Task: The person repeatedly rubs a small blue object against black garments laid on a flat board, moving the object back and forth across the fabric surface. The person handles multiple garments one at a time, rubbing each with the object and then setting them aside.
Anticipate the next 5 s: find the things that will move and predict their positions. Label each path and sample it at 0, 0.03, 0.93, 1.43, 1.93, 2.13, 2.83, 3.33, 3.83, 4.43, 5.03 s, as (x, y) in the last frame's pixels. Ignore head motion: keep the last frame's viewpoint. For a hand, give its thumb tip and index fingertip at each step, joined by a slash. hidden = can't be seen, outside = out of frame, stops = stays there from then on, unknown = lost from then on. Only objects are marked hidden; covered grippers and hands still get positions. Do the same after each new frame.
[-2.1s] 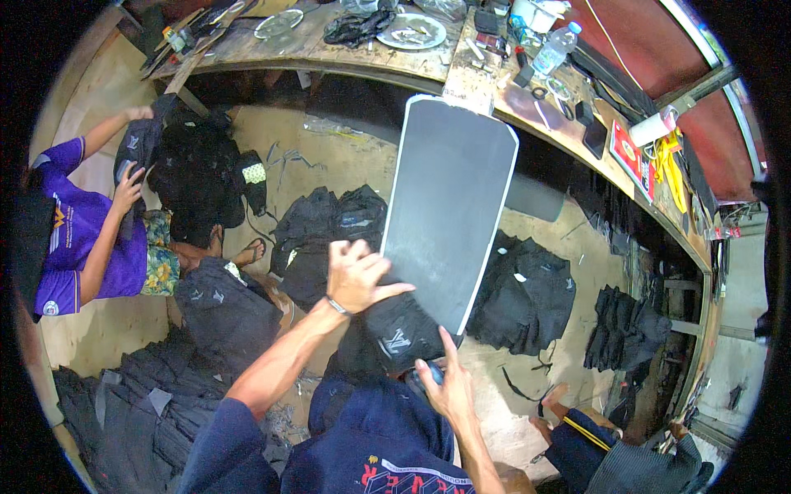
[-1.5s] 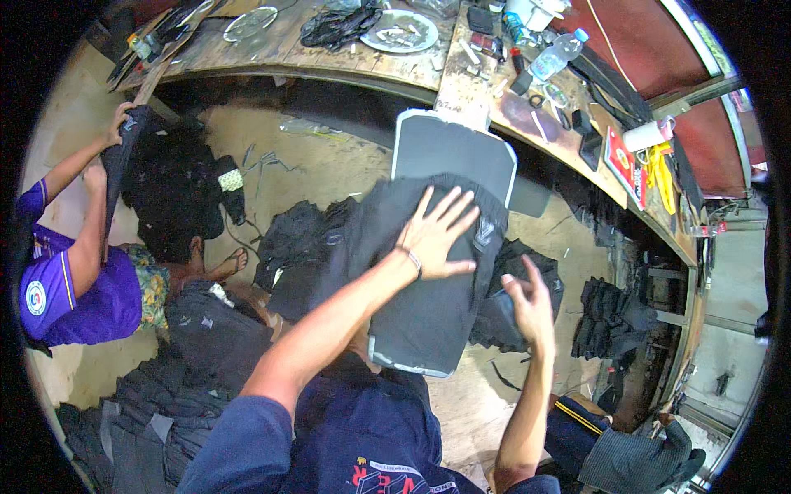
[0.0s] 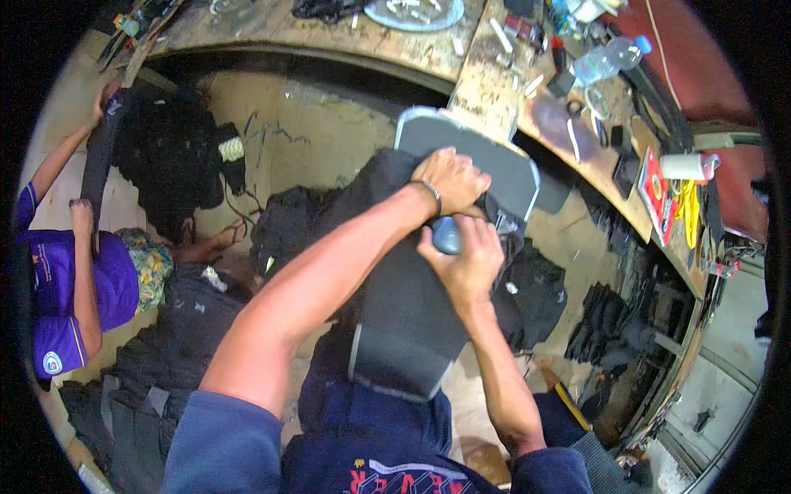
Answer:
small blue sanding block: (446, 236) (435, 253) (505, 260) (345, 309) (511, 213) (547, 148) (452, 308) (414, 310) (394, 278) (513, 252) (425, 395)
black shorts with patterned pocket: (414, 259) (407, 260) (432, 261) (419, 329) (430, 259) (448, 231) (451, 234) (447, 237) (456, 230) (449, 228) (372, 346)
left hand: (480, 214)/(471, 187) (480, 213)/(472, 184) (444, 213)/(411, 165) (322, 330)/(320, 315) (449, 221)/(366, 152) (481, 193)/(456, 106) (497, 188)/(481, 107) (505, 189)/(522, 138) (509, 183)/(519, 144) (493, 155)/(490, 115) (297, 331)/(298, 330)
right hand: (394, 306)/(414, 297) (402, 294)/(424, 287) (452, 274)/(490, 255) (328, 319)/(357, 285) (476, 211)/(522, 207) (525, 155)/(563, 154) (438, 292)/(458, 276) (404, 303)/(422, 289) (381, 294)/(401, 280) (502, 226)/(516, 223) (415, 382)/(436, 381)

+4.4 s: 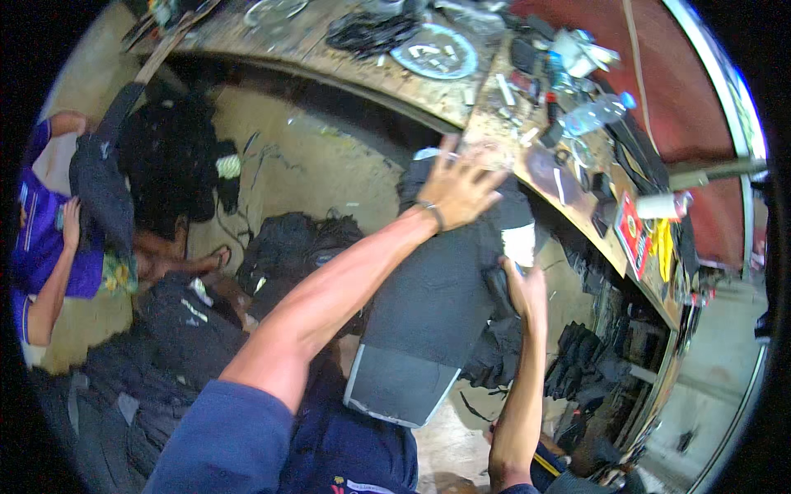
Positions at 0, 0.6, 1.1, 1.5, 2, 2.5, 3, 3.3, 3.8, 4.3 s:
small blue sanding block: (501, 289) (414, 424) (509, 323) (414, 300) (366, 383) (404, 372) (496, 312) (386, 383) (496, 301) (498, 247)
black shorts with patterned pocket: (445, 266) (362, 368) (402, 285) (403, 271) (405, 298) (402, 295) (409, 301) (392, 364) (424, 303) (424, 285)
left hand: (489, 202)/(489, 166) (290, 356)/(289, 355) (449, 312)/(464, 244) (472, 308)/(507, 257) (478, 303)/(503, 251) (472, 296)/(497, 242) (415, 275)/(380, 238) (349, 367)/(345, 352) (431, 281)/(376, 235) (429, 258)/(395, 239)
right hand: (493, 265)/(504, 264) (405, 411)/(423, 412) (483, 327)/(487, 330) (384, 316)/(415, 306) (364, 364)/(387, 347) (394, 370)/(415, 358) (452, 322)/(490, 301) (356, 365)/(394, 344) (469, 288)/(509, 285) (475, 241)/(515, 246)

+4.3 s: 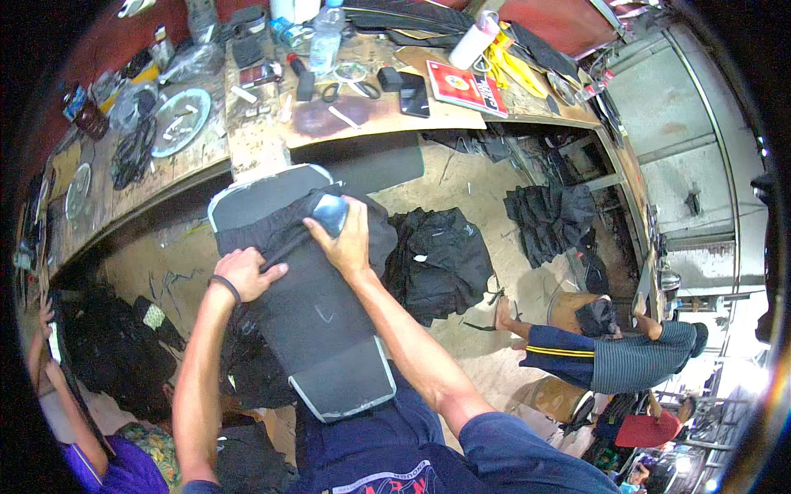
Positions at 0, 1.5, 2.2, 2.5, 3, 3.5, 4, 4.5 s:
small blue sanding block: (329, 214) (322, 353) (337, 314) (382, 292) (520, 351) (450, 400) (446, 400) (401, 432)
black shorts with patterned pocket: (324, 284) (323, 283) (322, 265) (323, 280) (473, 345) (435, 265) stops
black shorts with patterned pocket: hidden hidden hidden (258, 384) (258, 384) (258, 384) (264, 376) (346, 442)
left hand: (286, 271)/(256, 278) (296, 242)/(226, 196) (296, 240)/(237, 203) (294, 329)/(278, 313) (448, 393)/(429, 358) (274, 357)/(263, 341) (281, 352)/(279, 343) (368, 442)/(351, 442)
right hand: (306, 227)/(342, 200) (309, 354)/(305, 329) (318, 317)/(323, 293) (375, 271)/(367, 275) (512, 334)/(513, 328) (438, 387)/(454, 367) (438, 387)/(445, 368) (393, 434)/(386, 413)

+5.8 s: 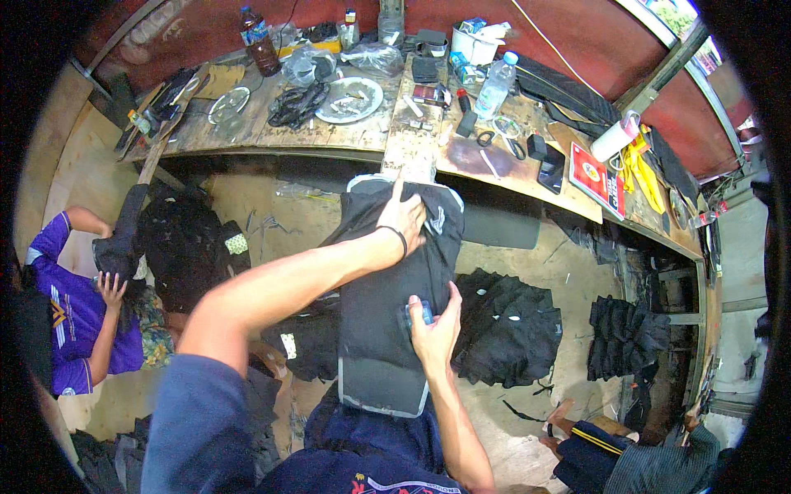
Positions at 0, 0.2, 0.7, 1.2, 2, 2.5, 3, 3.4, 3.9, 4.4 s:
small blue sanding block: (420, 315) (385, 341) (384, 233) (381, 303) (444, 210) (361, 374) (429, 275) (462, 189) (366, 325) (431, 246)
black shorts with patterned pocket: (393, 278) (397, 268) (380, 217) (380, 208) (350, 237) (369, 382) (350, 298) (365, 230) (379, 218) (383, 217)
left hand: (421, 246)/(413, 225) (427, 239)/(426, 219) (438, 215)/(421, 189) (440, 211)/(416, 190) (405, 203)/(378, 173) (344, 398)/(346, 388) (396, 262)/(359, 244) (435, 219)/(404, 172) (434, 200)/(402, 193) (433, 193)/(405, 174)
right hand: (412, 303)/(451, 287) (374, 341)/(403, 320) (370, 253)/(387, 237) (374, 293)/(387, 275) (413, 222)/(430, 216) (337, 368)/(361, 342) (417, 267)/(447, 261) (437, 191)/(455, 201) (358, 321)/(366, 300) (419, 260)/(437, 243)

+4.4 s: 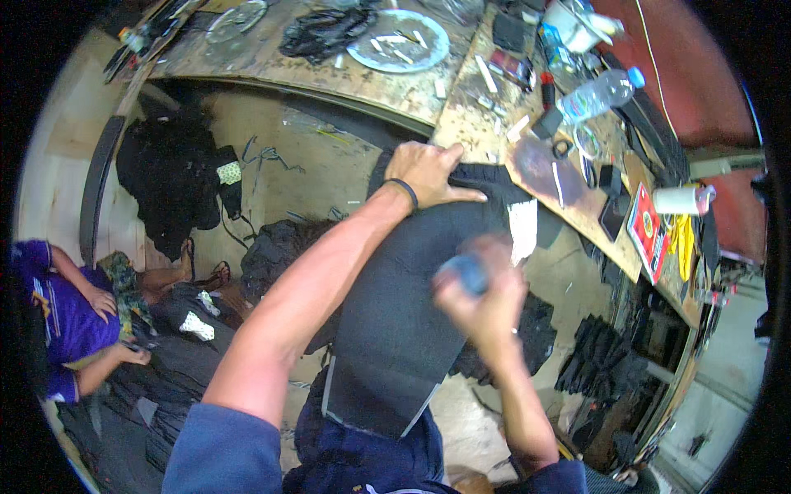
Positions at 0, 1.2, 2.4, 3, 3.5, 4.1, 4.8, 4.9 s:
small blue sanding block: (463, 274) (440, 408) (390, 285) (382, 341) (461, 246) (431, 279) (483, 313) (466, 343)
black shorts with patterned pocket: (426, 272) (386, 369) (438, 257) (435, 254) (428, 256) (431, 251) (422, 261) (418, 296)
left hand: (482, 200)/(451, 160) (362, 334)/(343, 287) (473, 208)/(444, 156) (476, 184)/(438, 105) (476, 175)/(440, 92) (482, 179)/(457, 100) (388, 239)/(361, 213) (367, 293)/(351, 266)
right hand: (445, 289)/(471, 271) (425, 404)/(446, 398) (374, 296)/(395, 280) (375, 325)/(393, 314) (425, 299)/(448, 289) (410, 281)/(433, 261) (484, 286)/(486, 298) (467, 323)/(470, 330)

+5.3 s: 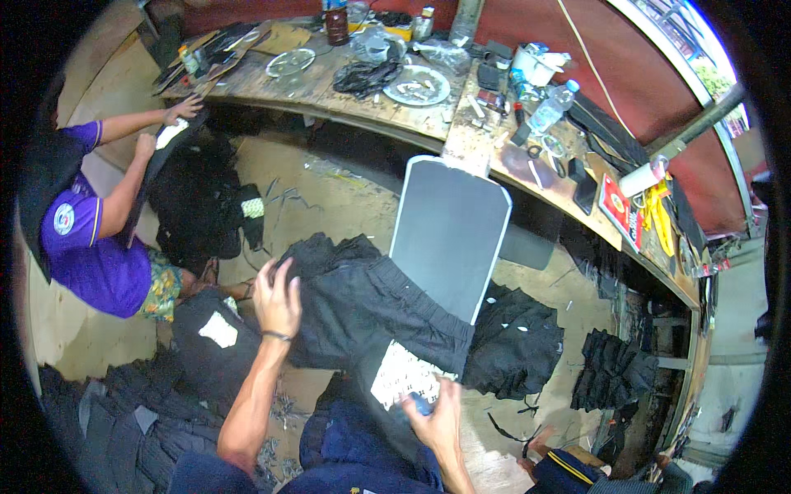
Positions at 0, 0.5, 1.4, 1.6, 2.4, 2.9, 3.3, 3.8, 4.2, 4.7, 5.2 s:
small blue sanding block: (420, 404) (430, 296) (393, 325) (422, 289) (455, 271) (497, 226) (330, 291) (506, 215) (500, 211) (503, 206) (423, 226)
black shorts with patterned pocket: (371, 327) (425, 251) (434, 262) (429, 260) (435, 247) (434, 245) (425, 328) (441, 249) (435, 247) (436, 244) (444, 248)
left hand: (311, 301)/(306, 290) (473, 249)/(487, 193) (483, 248)/(466, 218) (482, 244)/(465, 214) (479, 237)/(483, 178) (416, 226)/(389, 208) (353, 338)/(353, 331) (447, 207)/(410, 166) (452, 231)/(425, 219) (439, 199)/(421, 174) (464, 198)/(431, 146)
right hand: (405, 401)/(435, 378) (415, 300)/(445, 294) (388, 312)/(405, 297) (402, 311)/(420, 297) (425, 316)/(441, 305) (475, 237)/(503, 229) (327, 311)/(349, 282) (481, 217)/(511, 221) (480, 204)/(508, 209) (481, 203)/(511, 206) (407, 251)/(424, 231)

